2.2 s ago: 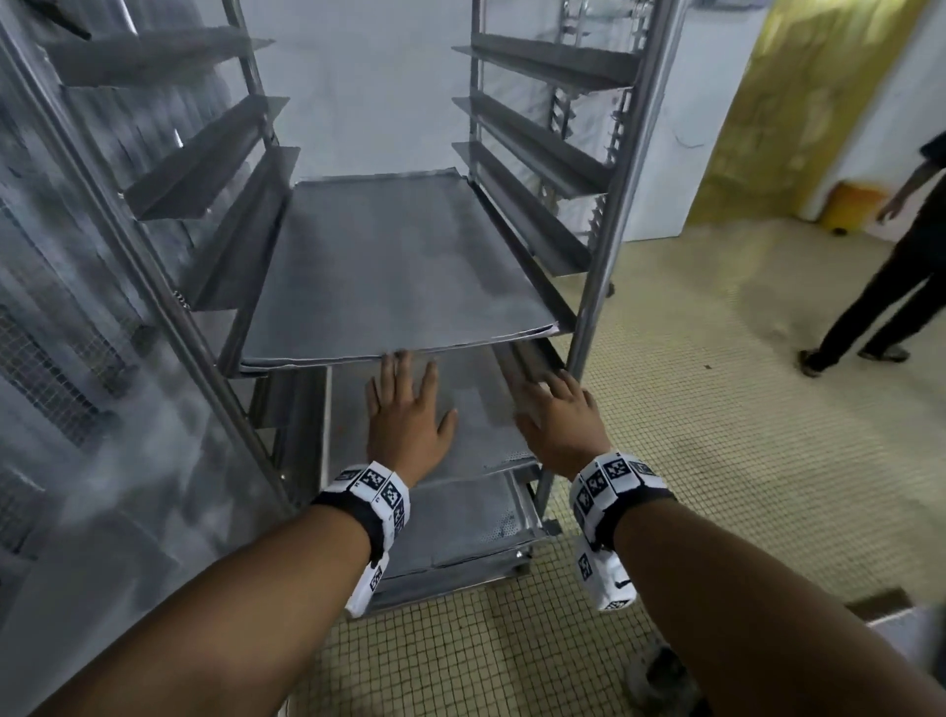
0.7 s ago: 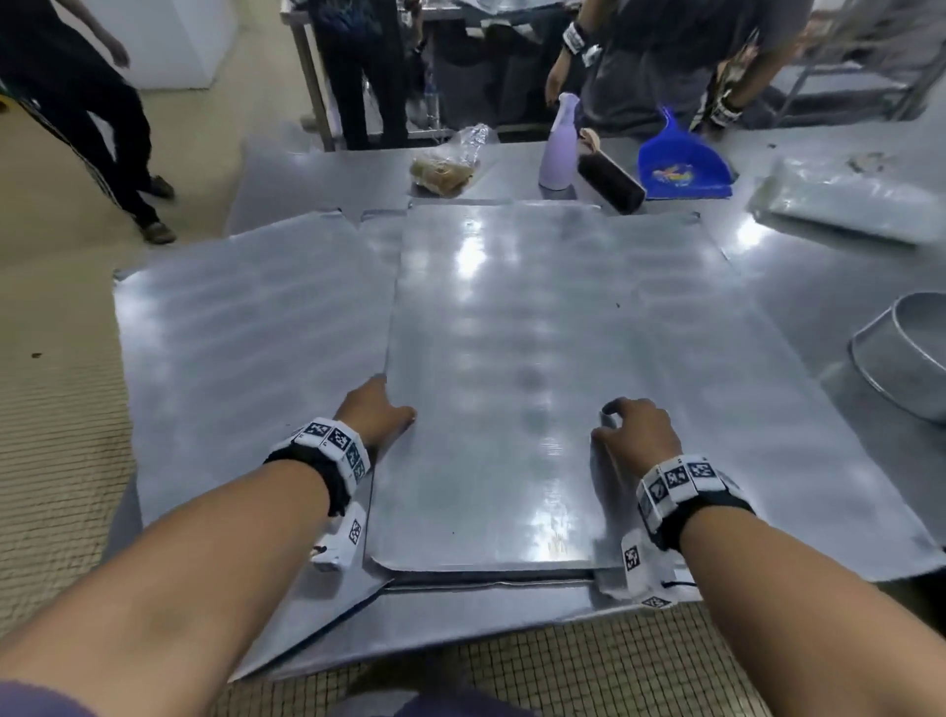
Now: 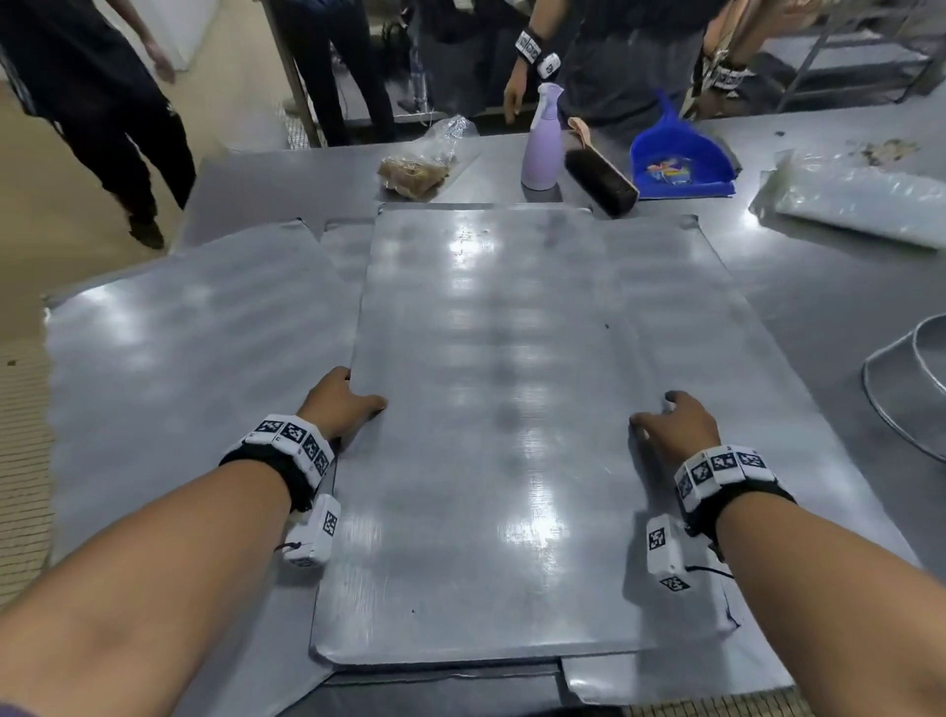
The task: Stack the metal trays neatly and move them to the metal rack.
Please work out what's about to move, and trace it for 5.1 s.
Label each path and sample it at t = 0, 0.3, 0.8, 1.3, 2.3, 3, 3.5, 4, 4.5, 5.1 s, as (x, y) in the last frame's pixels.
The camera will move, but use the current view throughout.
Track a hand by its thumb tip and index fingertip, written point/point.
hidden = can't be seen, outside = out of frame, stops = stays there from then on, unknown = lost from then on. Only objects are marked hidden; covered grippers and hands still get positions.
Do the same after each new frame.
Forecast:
flat metal tray: (503, 414) (572, 412) (675, 422) (678, 413) (674, 426) (692, 434) (713, 445) (776, 492) (844, 600) (801, 583)
left hand: (386, 403)/(369, 392) (447, 409)/(429, 398) (547, 425)/(533, 405) (561, 420)/(531, 393) (560, 429)/(538, 406) (583, 512)/(544, 483) (595, 578)/(566, 554) (652, 662)/(607, 623) outside outside/(640, 707)
right hand: (644, 424)/(665, 409) (703, 405)/(716, 384) (805, 418)/(811, 396) (806, 412)/(805, 401) (801, 429)/(816, 410) (851, 524)/(871, 526) (888, 566)/(912, 552) outside outside outside

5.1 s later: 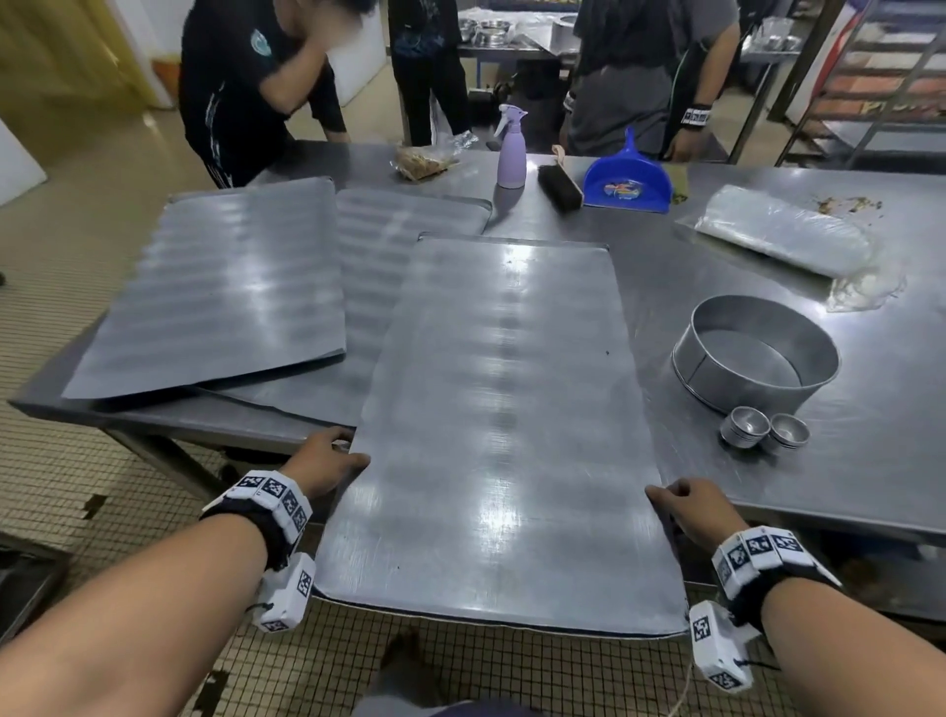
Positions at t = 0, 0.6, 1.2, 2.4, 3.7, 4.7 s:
flat metal tray: (506, 414) (512, 428) (521, 420) (56, 251) outside outside
left hand: (367, 461)/(362, 444) (352, 463)/(350, 437) (394, 415)/(375, 422) outside unknown
right hand: (645, 491)/(664, 513) (662, 464)/(683, 478) (658, 424)/(675, 452) (247, 196)/(294, 225) outside outside

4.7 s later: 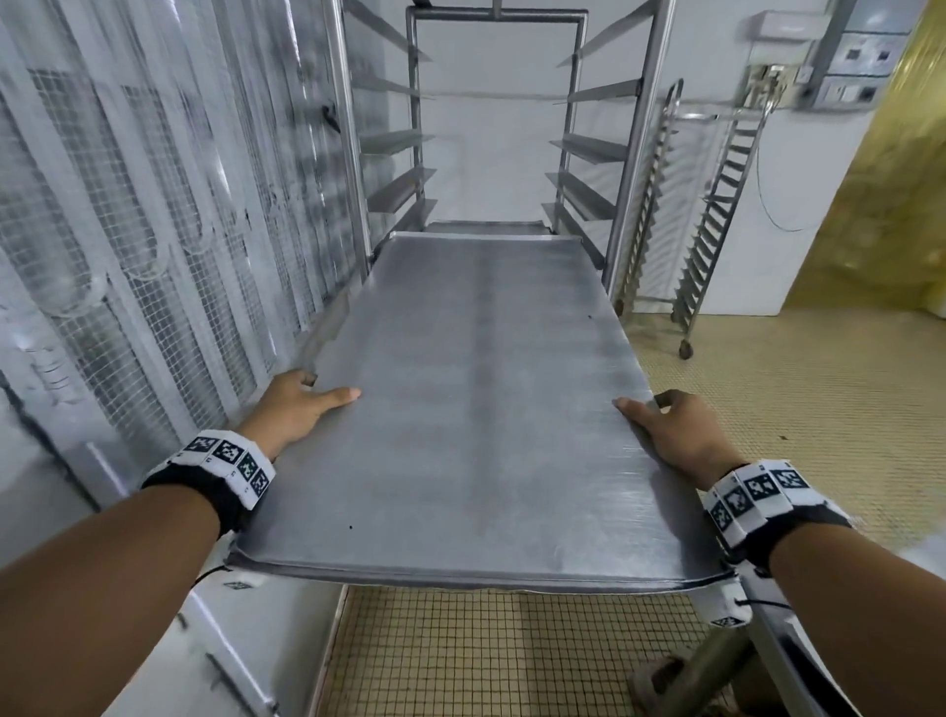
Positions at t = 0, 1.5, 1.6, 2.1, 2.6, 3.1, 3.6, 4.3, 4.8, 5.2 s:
flat metal tray: (480, 387) (490, 270) (490, 266) (489, 253) (489, 257) (495, 250) (498, 249) (493, 231) (485, 219) (478, 208)
left hand: (363, 387)/(327, 384) (406, 282)/(395, 290) (408, 276)/(396, 286) (418, 259)/(386, 279) (414, 275)/(389, 271) (428, 307)/(402, 293) (419, 343)/(413, 296) (471, 297)/(464, 299) (466, 283)/(463, 281) (468, 267)/(464, 270)
right hand: (622, 398)/(644, 421) (580, 284)/(596, 309) (578, 279)/(593, 300) (574, 267)/(597, 283) (584, 283)/(604, 283) (566, 298)/(588, 296) (562, 332)/(570, 301) (511, 300)/(513, 300) (509, 280)/(510, 282) (506, 268)/(509, 268)

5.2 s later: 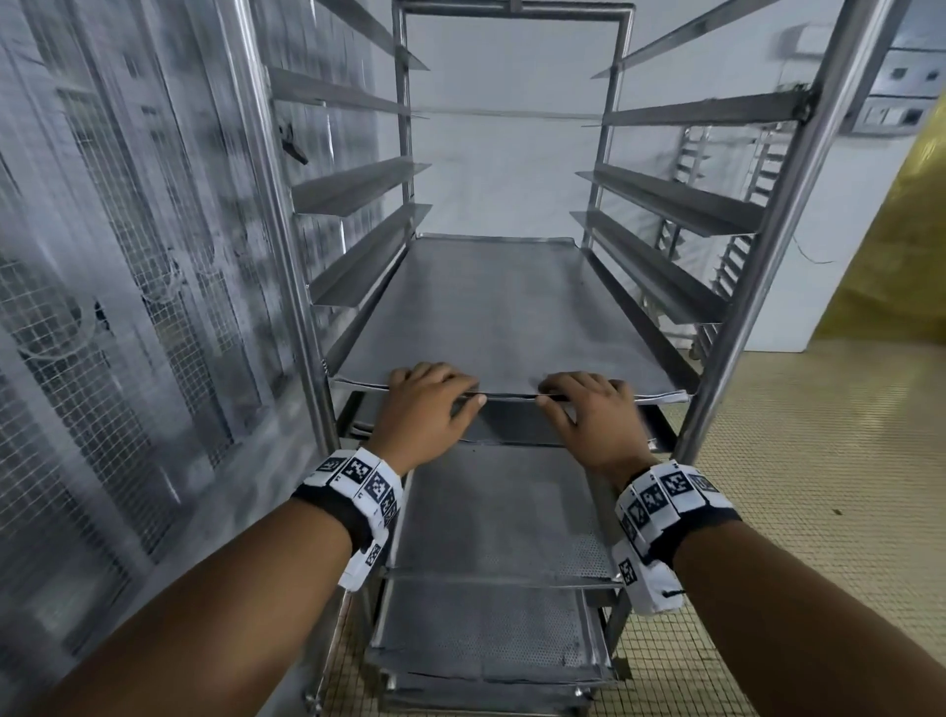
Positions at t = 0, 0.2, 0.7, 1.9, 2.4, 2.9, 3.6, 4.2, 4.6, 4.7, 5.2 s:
flat metal tray: (500, 310) (494, 301) (488, 295) (520, 317) hidden hidden hidden hidden hidden hidden hidden
left hand: (479, 398)/(471, 391) (477, 385)/(471, 381) (478, 374)/(472, 367) (664, 515)/(643, 514) outside outside outside outside outside unknown
right hand: (542, 398)/(544, 391) (538, 386)/(540, 381) (534, 374)/(533, 370) (743, 548)/(741, 547) outside unknown

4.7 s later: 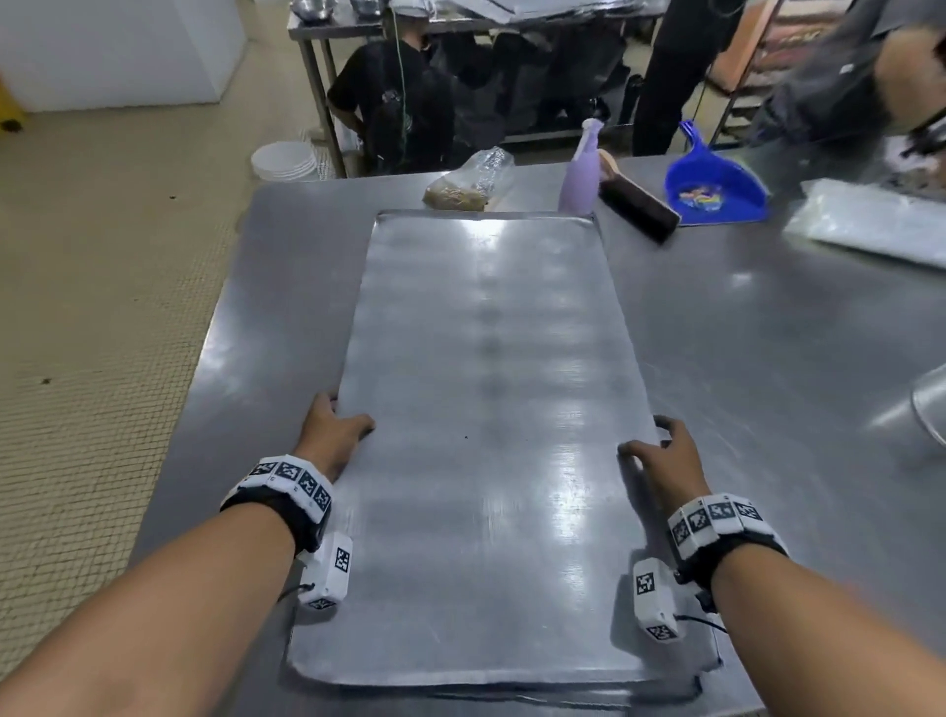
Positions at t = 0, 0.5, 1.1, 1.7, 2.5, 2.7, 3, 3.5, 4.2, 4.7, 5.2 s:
flat metal tray: (495, 429) (494, 430) (488, 427) (494, 452) (525, 561) (531, 599) (535, 649) outside outside outside outside
left hand: (370, 428)/(351, 400) (383, 425)/(361, 407) (379, 433)/(359, 416) (374, 496)/(349, 468) (372, 677)/(332, 621) (368, 716)/(316, 654) outside/(299, 701) outside outside outside outside/(272, 700)
right hand: (624, 448)/(650, 423) (616, 462)/(624, 447) (613, 460)/(635, 460) (621, 496)/(654, 494) (675, 656)/(714, 647) (690, 699)/(745, 675) outside outside outside outside (690, 690)/(736, 715)

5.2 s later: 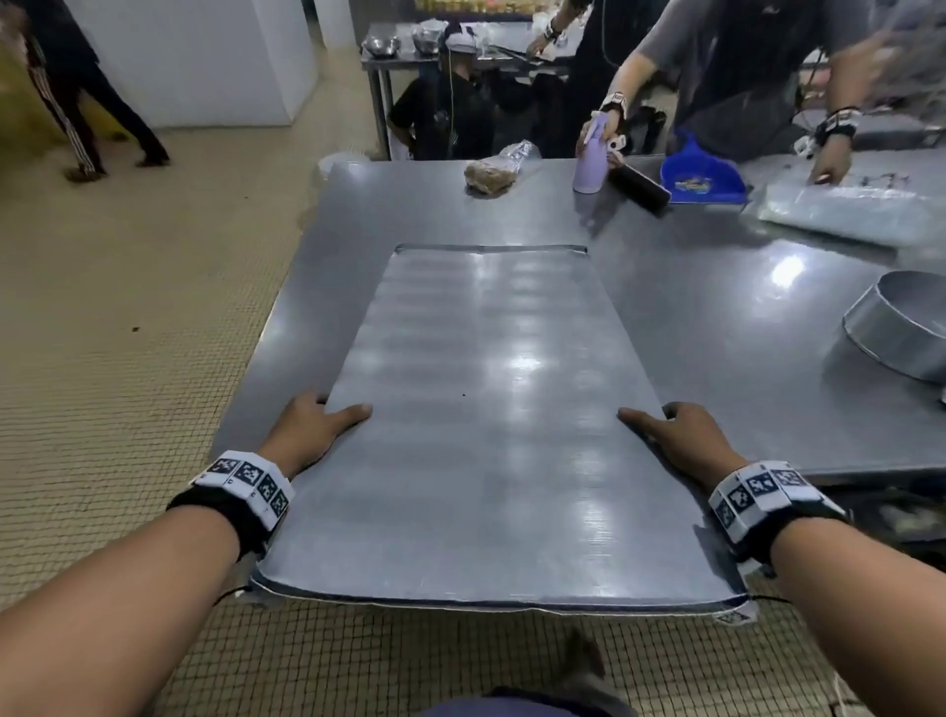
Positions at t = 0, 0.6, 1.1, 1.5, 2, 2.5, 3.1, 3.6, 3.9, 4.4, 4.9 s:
flat metal tray: (495, 407) (476, 351) (315, 385) (212, 598) outside outside outside outside outside outside outside
left hand: (371, 406)/(352, 404) (351, 405)/(333, 409) (123, 542)/(80, 579) outside unknown
right hand: (621, 409)/(654, 438) (575, 311)/(620, 318) (424, 291)/(473, 294) (329, 382)/(390, 365) (247, 643)/(325, 557) outside/(153, 684) outside outside outside outside outside

